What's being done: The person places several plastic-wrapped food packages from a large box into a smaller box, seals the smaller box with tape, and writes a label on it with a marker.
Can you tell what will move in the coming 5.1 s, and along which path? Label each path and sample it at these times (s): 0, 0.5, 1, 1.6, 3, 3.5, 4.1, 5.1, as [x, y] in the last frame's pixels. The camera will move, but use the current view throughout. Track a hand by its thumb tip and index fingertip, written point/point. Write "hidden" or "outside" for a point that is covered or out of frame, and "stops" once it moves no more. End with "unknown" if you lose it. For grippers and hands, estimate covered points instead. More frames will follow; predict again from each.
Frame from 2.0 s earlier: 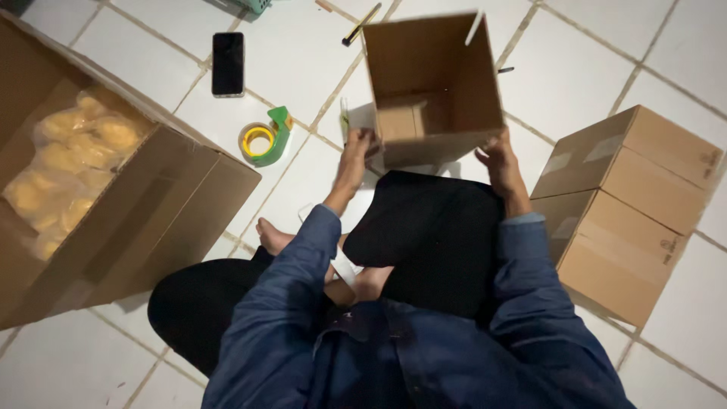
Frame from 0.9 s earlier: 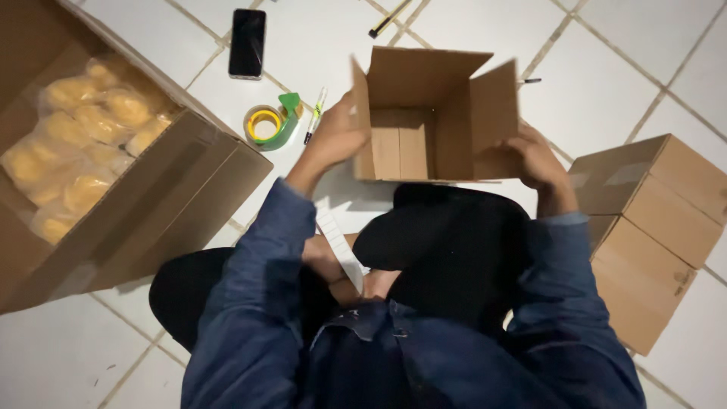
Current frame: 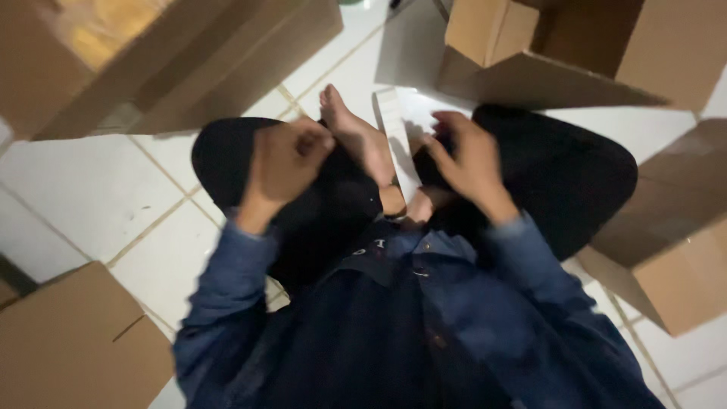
large cardboard box of food packages: [159, 57] [159, 57] [159, 57] [159, 57] [159, 57] outside outside outside
white strip of labels: [396, 142] [388, 166] [469, 119] [424, 128] [411, 147] [351, 62] [355, 42] [396, 26]
left hand: [327, 140]/[324, 136] [371, 133]/[373, 118] [409, 200]/[421, 136] [363, 120]/[364, 114] [226, 73]/outside [199, 89]/[199, 80] [294, 50]/[278, 23] outside
right hand: [433, 144]/[441, 122] [398, 167]/[394, 156] [490, 129]/[494, 103] [453, 190]/[422, 163] [425, 147]/[413, 131] [296, 48]/[287, 23] [320, 45]/[315, 22] [385, 28]/[384, 23]

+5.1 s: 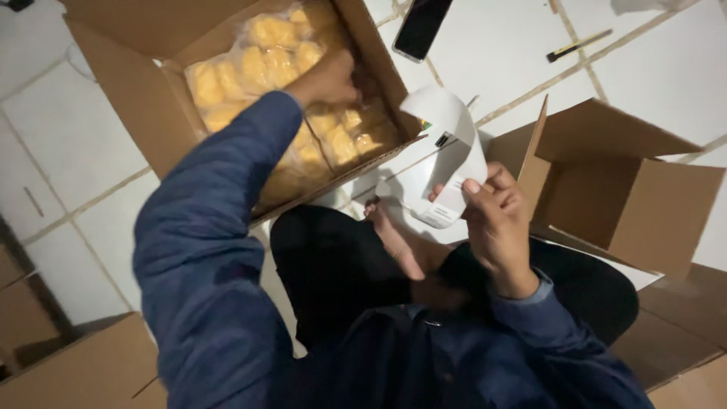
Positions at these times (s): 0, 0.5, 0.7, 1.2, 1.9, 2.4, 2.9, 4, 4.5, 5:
white strip of labels: [457, 153] [455, 176] [452, 178] [454, 186] [447, 182] [462, 165] [455, 158] [459, 164] [457, 177] [470, 169]
left hand: [362, 99]/[348, 84] [346, 87]/[331, 67] [344, 80]/[330, 69] [345, 69]/[339, 54] [327, 33]/[331, 25] [454, 179]/[469, 158] [440, 189]/[456, 169] [321, 29]/[319, 25] [324, 25]/[317, 11] [436, 204]/[450, 183]
right hand: [469, 182]/[466, 176] [472, 182]/[465, 162] [474, 180]/[468, 161] [469, 186]/[462, 165] [466, 171]/[459, 147] [481, 174]/[468, 150] [482, 155]/[466, 153] [496, 161]/[472, 140] [484, 157]/[463, 151] [499, 156]/[480, 141]

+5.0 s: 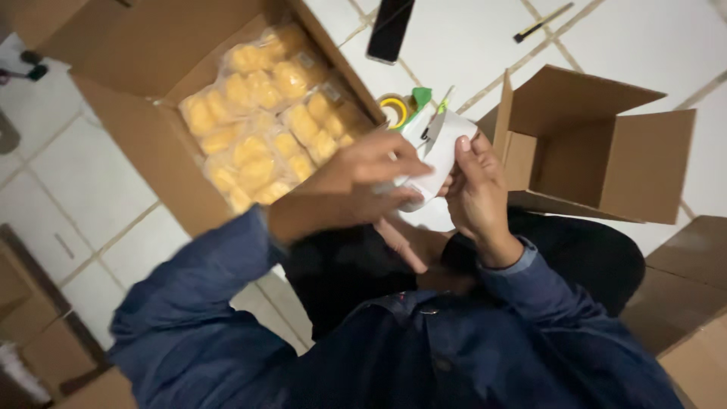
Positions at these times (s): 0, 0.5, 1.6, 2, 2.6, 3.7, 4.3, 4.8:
white strip of labels: [437, 153] [411, 172] [429, 183] [435, 175] [434, 167] [401, 188] [386, 225] [375, 212]
left hand: [408, 192]/[417, 169] [389, 218]/[403, 196] [249, 145]/[237, 101] [214, 123]/[221, 109] [412, 211]/[420, 191] [396, 245]/[405, 230] [222, 89]/[219, 78] [216, 76]/[212, 69]
right hand: [465, 136]/[445, 125] [450, 168]/[430, 171] [455, 158]/[430, 150] [458, 160]/[435, 150] [460, 143]/[441, 141] [428, 171]/[406, 180] [422, 224]/[431, 210] [411, 223]/[420, 210]

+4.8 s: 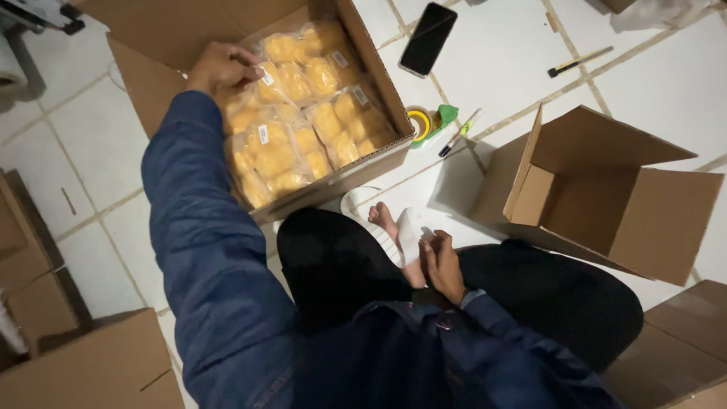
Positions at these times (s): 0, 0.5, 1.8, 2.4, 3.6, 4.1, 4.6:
plastic package of yellow food: [276, 153] [276, 153] [517, 213] [638, 184] [524, 209] [511, 193] [511, 193]
plastic package of yellow food: [250, 97] [250, 97] [250, 97] [250, 97] [250, 97] [250, 97] [268, 83]
left hand: [257, 73]/[254, 65] [260, 129]/[253, 121] [512, 223]/[477, 142] [601, 143]/[610, 140] [519, 167]/[512, 167] unknown
right hand: [427, 243]/[438, 231] [427, 240]/[435, 228] [576, 292]/[628, 215] outside/[720, 182] [541, 173]/[540, 171] [660, 222]/[666, 186] [632, 257]/[643, 230]

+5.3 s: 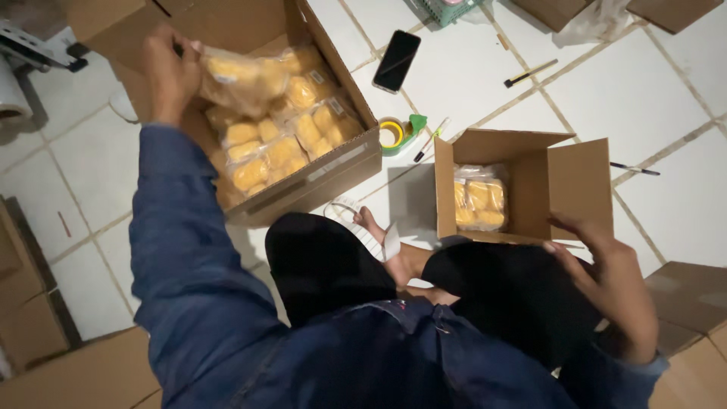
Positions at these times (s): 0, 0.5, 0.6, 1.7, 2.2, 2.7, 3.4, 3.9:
plastic package of yellow food: [241, 82] [325, 99] [407, 145] [537, 168] [526, 202] [522, 232] [506, 238] [503, 200]
left hand: [196, 43]/[185, 47] outside/[229, 13] [364, 53]/[351, 63] [588, 192]/[593, 149] [538, 172]/[536, 169] [535, 195]/[534, 192] [508, 197]/[514, 192] [254, 47]/[255, 56]
right hand: [547, 246]/[553, 212] [434, 199]/[465, 93] [468, 190]/[477, 104] [638, 176]/[622, 174] [578, 171]/[572, 172] unknown

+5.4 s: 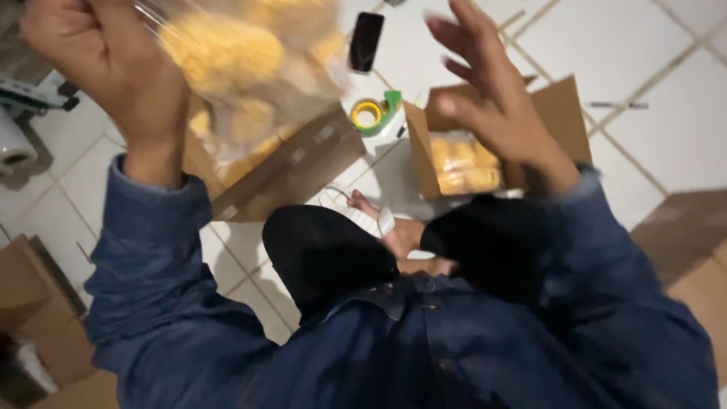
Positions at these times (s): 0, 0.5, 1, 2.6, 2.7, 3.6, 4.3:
plastic package of yellow food: [250, 62] [517, 86] [516, 137] [491, 151] [491, 151] [491, 151] hidden
plastic package of yellow food: [299, 113] [299, 113] [299, 113] [299, 113] [299, 113] [295, 95] [532, 78]
left hand: outside/[141, 27] [499, 36]/[484, 54] [505, 92]/[488, 103] [397, 85]/[402, 57] unknown
right hand: [443, 104]/[458, 14] [610, 55]/[598, 74] unknown

